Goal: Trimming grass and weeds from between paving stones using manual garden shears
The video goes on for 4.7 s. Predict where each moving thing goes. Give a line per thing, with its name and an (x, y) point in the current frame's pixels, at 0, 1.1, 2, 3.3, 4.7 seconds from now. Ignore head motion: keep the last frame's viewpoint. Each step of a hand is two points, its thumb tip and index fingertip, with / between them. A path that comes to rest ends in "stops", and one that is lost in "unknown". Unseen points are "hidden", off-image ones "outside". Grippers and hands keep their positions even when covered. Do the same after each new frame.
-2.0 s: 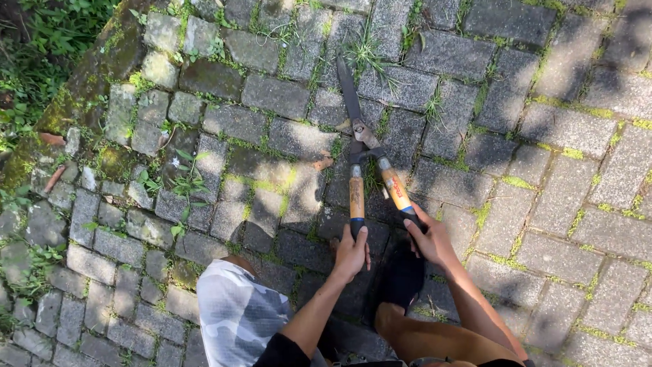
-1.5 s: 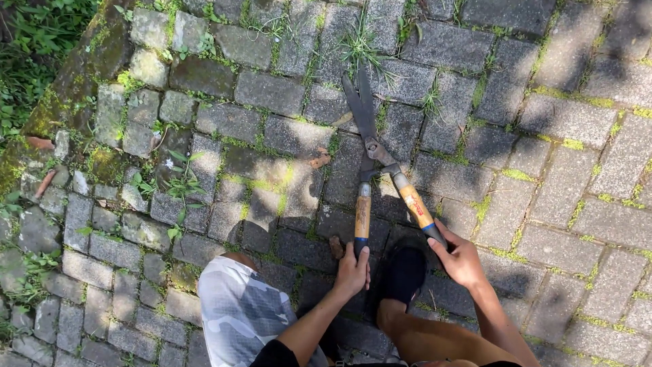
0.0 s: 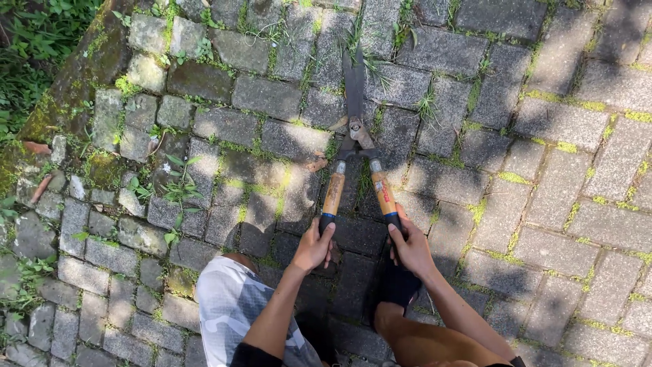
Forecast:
garden shears with wooden handles: (357, 140) (357, 166) (335, 180) (352, 160) (349, 173)
left hand: (332, 222)/(333, 229) (309, 249)/(309, 251) (280, 265)/(276, 254) (320, 247)/(306, 235) (308, 264)/(299, 246)
right hand: (391, 225)/(392, 211) (418, 256)/(417, 233) (356, 283)/(353, 264) (368, 252)/(362, 240) (368, 268)/(362, 257)

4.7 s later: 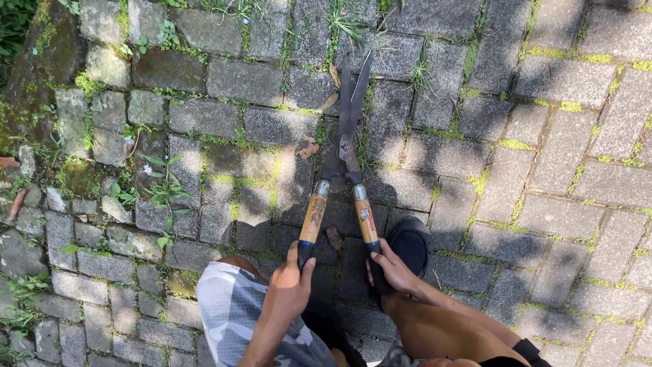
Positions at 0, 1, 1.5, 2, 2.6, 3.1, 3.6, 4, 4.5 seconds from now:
garden shears with wooden handles: (345, 157) (343, 123) (346, 128) (327, 147) (321, 133) (318, 140) (320, 142) (322, 139) (326, 134)
left hand: (311, 260)/(300, 241) (319, 221)/(305, 208) (329, 222)/(314, 211) (280, 245)/(274, 236) (280, 227)/(276, 226) (276, 243)/(274, 240) (274, 245)/(272, 239) (273, 239)/(272, 232) (271, 231)/(269, 221)
right hand: (373, 254)/(366, 242) (364, 214)/(357, 209) (367, 215)/(360, 210) (355, 244)/(346, 239) (348, 229)/(341, 225) (345, 246)/(338, 243) (345, 255)/(343, 245) (344, 249)/(342, 240) (344, 243)/(343, 234)

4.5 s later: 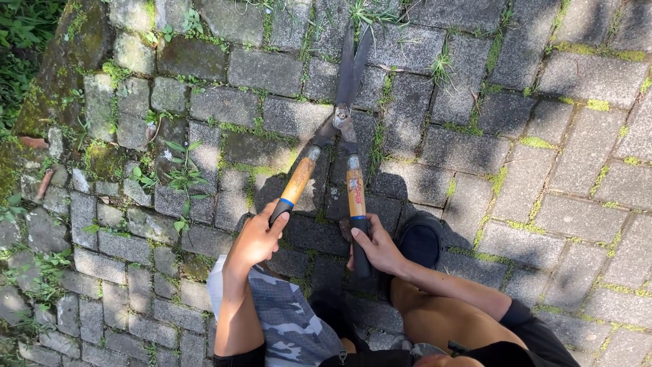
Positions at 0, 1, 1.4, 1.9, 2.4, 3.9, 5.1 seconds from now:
garden shears with wooden handles: (340, 122) (358, 118) (354, 122) (352, 122) (354, 109) (341, 141) (286, 101)
left hand: (284, 215)/(281, 207) (332, 211)/(326, 201) (316, 222)/(315, 213) (311, 221)/(311, 209) (317, 210)/(319, 198) (340, 252)/(327, 235) (283, 204)/(277, 191)
right hand: (355, 232)/(353, 223) (378, 209)/(373, 200) (419, 208)/(408, 202) (429, 204)/(419, 191) (422, 199)/(421, 174) (418, 225)/(412, 194) (352, 180)/(348, 154)

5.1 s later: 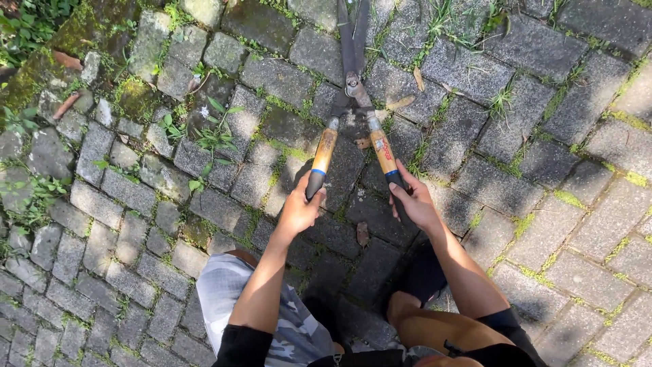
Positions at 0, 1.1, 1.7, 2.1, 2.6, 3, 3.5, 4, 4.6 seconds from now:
garden shears with wooden handles: (354, 92) (312, 102) (321, 90) (331, 92) (348, 92) (342, 89) (356, 84) (384, 72) (389, 70)
left hand: (321, 191)/(316, 176) (257, 199)/(249, 175) (283, 183)/(277, 166) (298, 184)/(290, 167) (330, 193)/(317, 173) (305, 184)/(300, 169) (334, 183)/(327, 165) (411, 173)/(387, 155) (417, 167)/(415, 174)
right hand: (393, 186)/(395, 160) (337, 211)/(341, 183) (337, 192)/(342, 168) (351, 191)/(356, 166) (381, 188)/(384, 164) (403, 175)/(400, 152) (417, 171)/(416, 145) (483, 140)/(471, 110) (469, 146)/(466, 118)

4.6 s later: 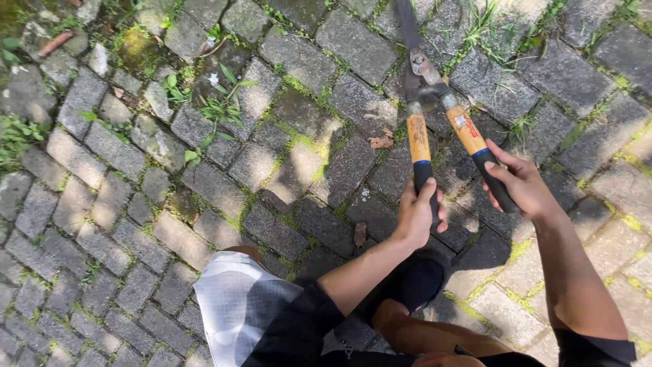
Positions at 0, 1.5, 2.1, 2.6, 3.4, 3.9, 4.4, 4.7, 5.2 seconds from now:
garden shears with wooden handles: (423, 74) (305, 115) (310, 135) (311, 120) (328, 130) (365, 140) (447, 142) (465, 123) (457, 111)
left hand: (435, 180)/(431, 186) (323, 209)/(316, 205) (315, 238)/(308, 227) (322, 220)/(314, 211) (318, 235)/(305, 222) (336, 252)/(320, 221) (394, 248)/(385, 213) (403, 239)/(395, 203) (384, 204)/(391, 207)
right hand: (489, 167)/(489, 138) (354, 198)/(360, 174) (374, 222)/(374, 198) (364, 208)/(363, 185) (384, 220)/(382, 214) (410, 235)/(409, 232) (454, 250)/(465, 226) (483, 249)/(480, 212) (443, 226)/(435, 215)

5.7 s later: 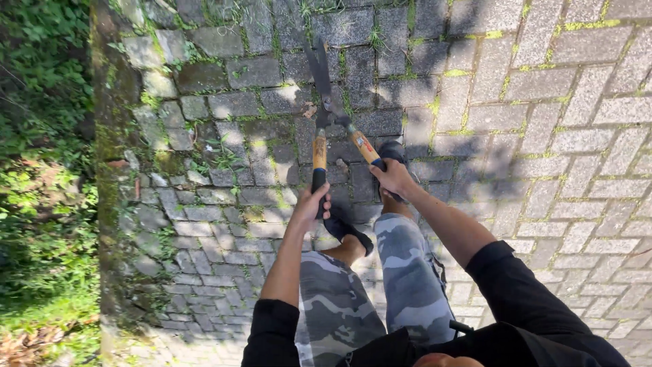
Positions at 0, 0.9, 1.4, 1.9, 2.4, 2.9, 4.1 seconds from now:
garden shears with wooden handles: (329, 110) (330, 133) (336, 108) (332, 114) (336, 120) (334, 121) (321, 119)
left hand: (330, 182)/(330, 191) (275, 181)/(274, 173) (284, 155)/(285, 150) (290, 154)/(294, 156) (297, 160)/(301, 162) (301, 165)/(304, 167) (275, 155)/(283, 154)
right hand: (371, 166)/(376, 176) (338, 195)/(345, 191) (338, 169)/(341, 161) (332, 171)/(331, 167) (323, 173)/(326, 172) stops

